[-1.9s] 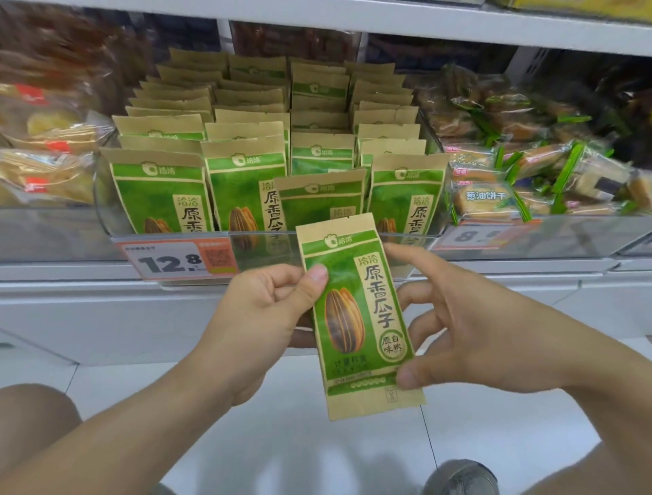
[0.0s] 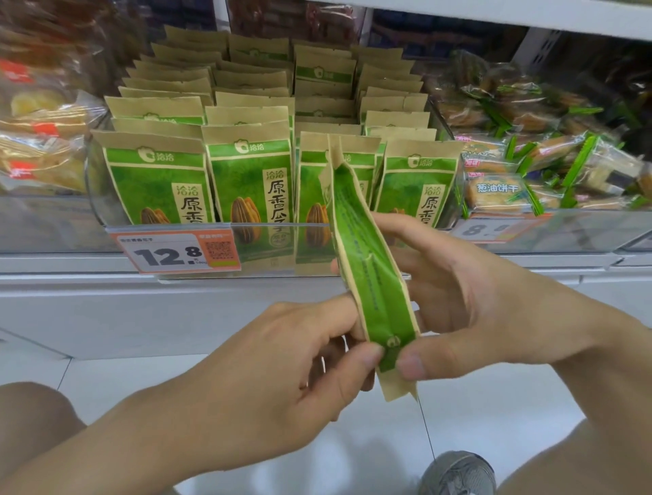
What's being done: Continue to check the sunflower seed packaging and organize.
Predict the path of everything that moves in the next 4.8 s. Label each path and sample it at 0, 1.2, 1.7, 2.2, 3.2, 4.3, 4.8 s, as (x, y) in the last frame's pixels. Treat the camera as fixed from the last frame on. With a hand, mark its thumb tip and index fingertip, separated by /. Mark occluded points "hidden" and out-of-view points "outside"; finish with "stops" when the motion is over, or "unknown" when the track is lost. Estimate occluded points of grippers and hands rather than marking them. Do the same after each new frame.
green sunflower seed packet: (371, 270) (334, 347) (306, 308) (294, 299) (356, 272) (352, 243) (402, 149)
right hand: (402, 372)/(341, 232) (354, 268)/(343, 301) (306, 363)/(311, 258) (316, 400)/(283, 259) (389, 287)/(384, 205) (374, 263)/(435, 159) unknown

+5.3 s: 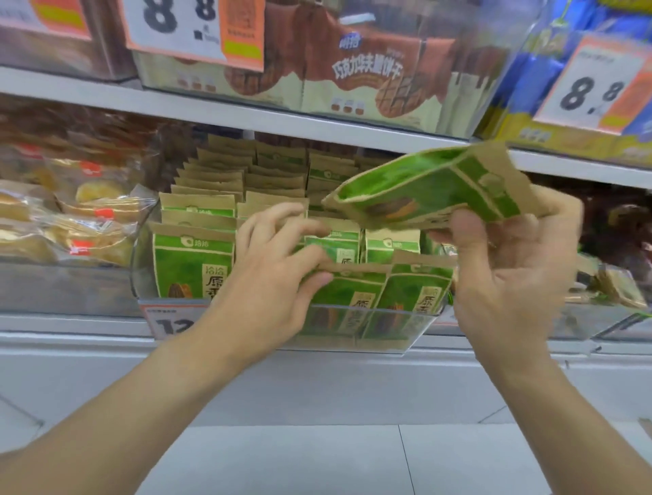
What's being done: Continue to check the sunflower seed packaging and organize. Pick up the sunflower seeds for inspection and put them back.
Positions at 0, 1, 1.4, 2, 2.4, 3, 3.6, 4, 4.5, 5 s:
green sunflower seed packet: (433, 191) (344, 249) (345, 252) (374, 257) stops
green sunflower seed packet: (336, 245) (336, 245) (333, 227) (541, 195) (392, 423) (391, 401) (362, 357) (355, 340) (351, 354) (381, 401)
green sunflower seed packet: (348, 301) (336, 295) (334, 298) (359, 293) stops
left hand: (328, 270)/(320, 269) (325, 260)/(325, 245) (320, 260)/(323, 249) (306, 261)/(311, 234) (336, 329)/(326, 308) (354, 362)/(353, 367) (320, 325)/(330, 332) (313, 314)/(321, 321) (295, 290)/(305, 314) (363, 356)/(366, 341)
right hand: (478, 237)/(506, 230) (358, 197)/(345, 192) (345, 217)/(339, 215) outside/(625, 175) (365, 321)/(369, 316) (400, 326)/(389, 327) (394, 433)/(364, 312) (394, 397)/(366, 307) (382, 388)/(363, 294) (371, 362)/(339, 321)

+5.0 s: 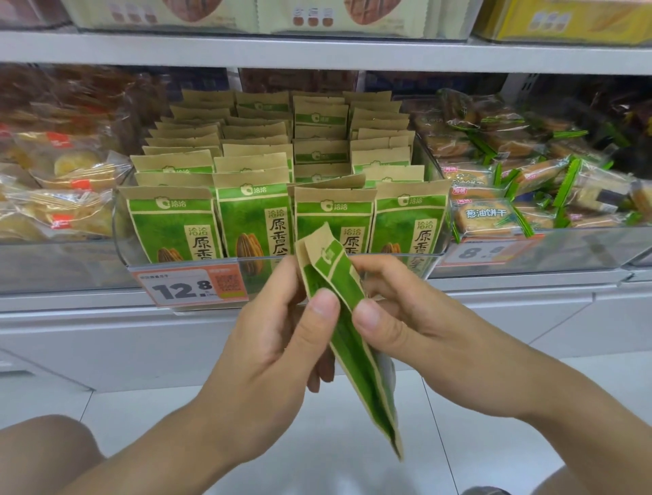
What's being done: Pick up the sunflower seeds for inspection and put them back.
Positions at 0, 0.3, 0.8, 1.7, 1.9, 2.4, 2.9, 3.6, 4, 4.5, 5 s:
green sunflower seed packet: (351, 337) (359, 345) (354, 354) (358, 343) (340, 305) (334, 300) (332, 282) (326, 350) (311, 343) (288, 325) (287, 321)
left hand: (342, 295)/(352, 283) (338, 296)/(359, 286) (335, 295)/(334, 329) (372, 390)/(369, 386) (348, 353)/(330, 353) (343, 356)/(329, 353) (334, 332)/(332, 313) (349, 307)/(360, 293) (312, 284)/(347, 300) (277, 259)/(308, 283) (269, 256)/(317, 274)
right hand: (353, 302)/(328, 267) (360, 290)/(330, 305) (343, 283)/(326, 336) (354, 287)/(360, 294) (364, 401)/(349, 256) (367, 391)/(338, 248) (352, 321)/(368, 223) (350, 298)/(342, 324) (314, 333)/(335, 339) (306, 408)/(320, 355) (281, 424)/(309, 326)

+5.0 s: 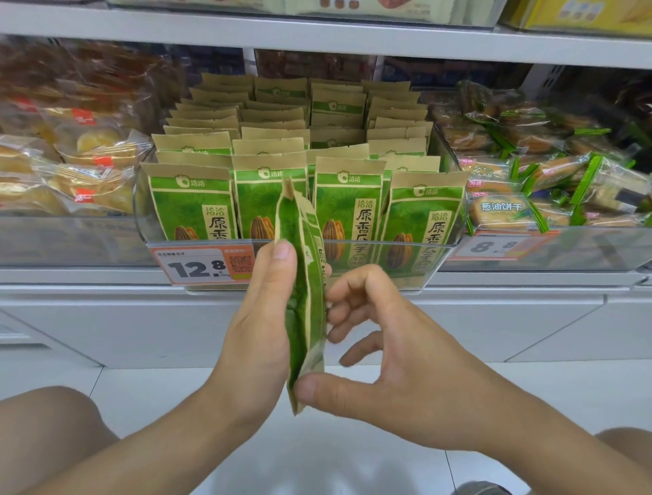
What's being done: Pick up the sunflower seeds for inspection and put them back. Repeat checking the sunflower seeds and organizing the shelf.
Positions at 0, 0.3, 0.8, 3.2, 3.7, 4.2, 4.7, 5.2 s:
green sunflower seed packet: (340, 152) (340, 152) (340, 152) hidden (354, 209) (370, 208) (371, 218) hidden
green sunflower seed packet: (304, 296) (324, 294) (327, 274) hidden (343, 195) (369, 195) (369, 205) (347, 201)
green sunflower seed packet: (334, 160) (334, 160) (334, 160) (334, 160) (334, 160) (340, 173) (370, 115) (405, 273)
green sunflower seed packet: (347, 216) (347, 216) (347, 216) hidden (357, 239) (359, 241) (359, 254) (351, 237)
left hand: (287, 234)/(330, 258) (297, 238)/(354, 251) (296, 257)/(323, 257) unknown
right hand: (292, 396)/(322, 305) (313, 382)/(348, 243) (331, 308)/(344, 262) unknown

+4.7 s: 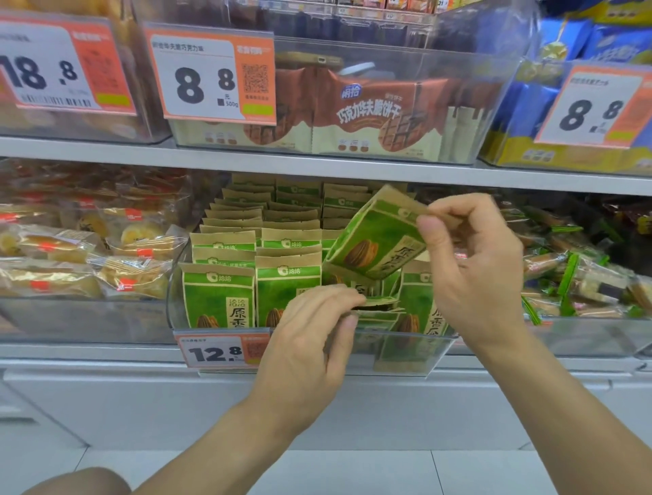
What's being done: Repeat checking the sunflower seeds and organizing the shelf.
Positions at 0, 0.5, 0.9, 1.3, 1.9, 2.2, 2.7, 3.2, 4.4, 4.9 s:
green sunflower seed packet: (377, 301) (360, 296) stops
green sunflower seed packet: (379, 237) (414, 384) (396, 473) outside outside outside (400, 480) (379, 476) (358, 479) (332, 462)
green sunflower seed packet: (367, 340) (358, 326) stops
left hand: (351, 315)/(360, 296) (383, 367)/(369, 316) (358, 435)/(373, 428) (323, 479)/(335, 480) (342, 444)/(359, 472) (356, 453)/(357, 484) outside outside/(386, 456) unknown
right hand: (425, 215)/(427, 213) (447, 309)/(448, 308) (406, 409)/(409, 410) outside/(365, 440) (357, 443)/(347, 444) (363, 434)/(357, 466) (391, 410)/(380, 436) (359, 432)/(381, 422) (356, 421)/(356, 436) outside/(323, 446)

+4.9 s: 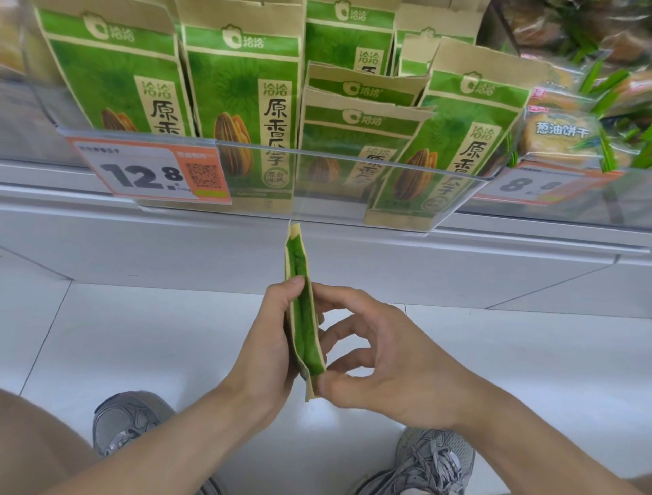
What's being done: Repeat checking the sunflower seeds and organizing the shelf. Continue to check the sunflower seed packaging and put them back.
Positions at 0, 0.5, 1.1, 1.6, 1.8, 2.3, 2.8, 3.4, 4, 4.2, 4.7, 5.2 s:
green sunflower seed packet: (304, 311) (315, 310) (344, 309) (347, 313) (348, 327) (357, 328) (400, 267) outside (354, 56) (361, 54) (349, 59) (349, 59)
green sunflower seed packet: (349, 36) (349, 36) (349, 36) (349, 36) (349, 36) (349, 36) (349, 36) (349, 36) (349, 36) (349, 36) outside (333, 303)
green sunflower seed packet: (352, 153) (352, 153) (352, 153) (352, 153) (352, 153) (352, 153) (352, 153) (356, 153) (354, 139) stops
right hand: (320, 384)/(293, 296) (316, 390)/(313, 286) (353, 294)/(365, 279) (350, 342)/(360, 300) (344, 353)/(353, 312) (354, 333)/(381, 267) (436, 266)/(434, 240) outside (361, 10)/(350, 17) outside outside (374, 201)/(376, 222)

